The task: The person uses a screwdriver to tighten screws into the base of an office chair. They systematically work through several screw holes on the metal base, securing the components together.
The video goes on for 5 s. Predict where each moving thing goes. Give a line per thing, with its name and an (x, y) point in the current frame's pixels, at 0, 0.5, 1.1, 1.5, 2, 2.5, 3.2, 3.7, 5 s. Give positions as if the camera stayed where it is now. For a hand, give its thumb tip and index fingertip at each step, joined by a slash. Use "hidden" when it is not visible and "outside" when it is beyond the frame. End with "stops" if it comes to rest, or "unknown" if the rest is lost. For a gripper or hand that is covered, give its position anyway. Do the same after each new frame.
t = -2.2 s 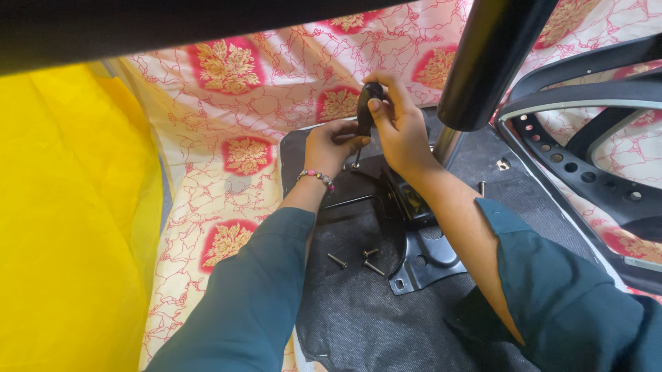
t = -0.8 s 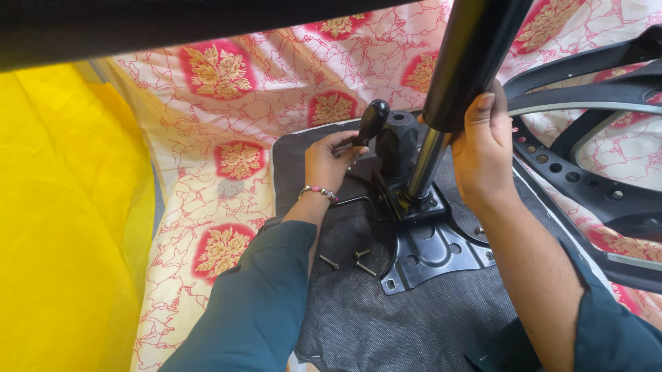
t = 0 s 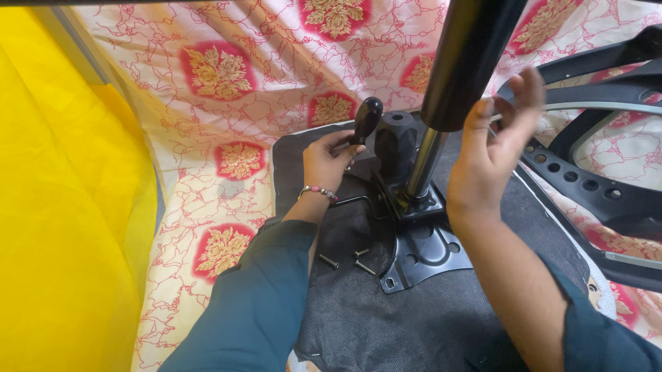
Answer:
black-handled screwdriver: (363, 126) (356, 121) (349, 119) (352, 117) (353, 118) (356, 121) stops
left hand: (361, 148)/(354, 134) (357, 145)/(348, 134) (355, 141)/(347, 127) (353, 140)/(345, 121) (352, 139)/(347, 125) (360, 144)/(349, 129) (358, 144)/(350, 129) (356, 142)/(351, 129) (351, 167)/(353, 156)
right hand: (485, 101)/(509, 77) (349, 116)/(375, 79) (353, 102)/(344, 89) (357, 100)/(347, 86) (359, 100)/(350, 85) (356, 107)/(349, 86) (362, 103)/(351, 85) (358, 107)/(349, 79) (361, 108)/(355, 82)

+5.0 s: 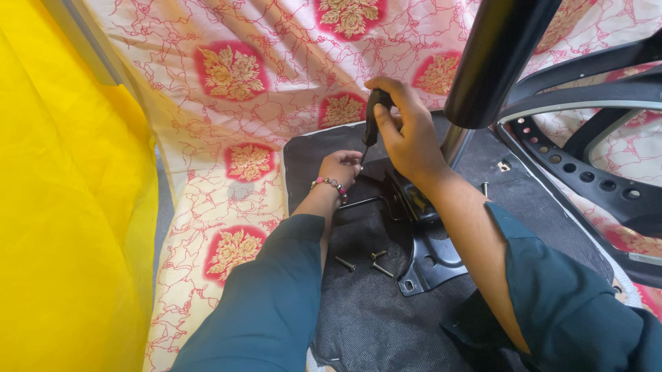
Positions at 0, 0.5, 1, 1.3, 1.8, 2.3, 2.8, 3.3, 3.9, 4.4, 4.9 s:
right hand: (377, 109)/(371, 83) (364, 116)/(368, 90) (380, 107)/(377, 74) (365, 113)/(369, 79) (360, 114)/(366, 84) (379, 101)/(390, 65) (369, 118)/(378, 82) (373, 109)/(379, 75) (369, 101)/(371, 77) (370, 94)/(372, 81) (385, 86)/(374, 76)

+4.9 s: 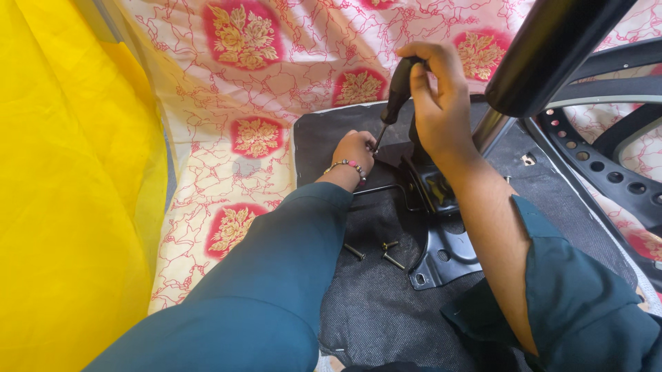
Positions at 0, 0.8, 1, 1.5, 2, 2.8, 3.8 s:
right hand: (415, 64)/(405, 52) (399, 75)/(400, 65) (407, 74)/(397, 66) (404, 76)/(412, 63) (406, 78)/(413, 62) (406, 85)/(423, 43) (414, 81)/(418, 47)

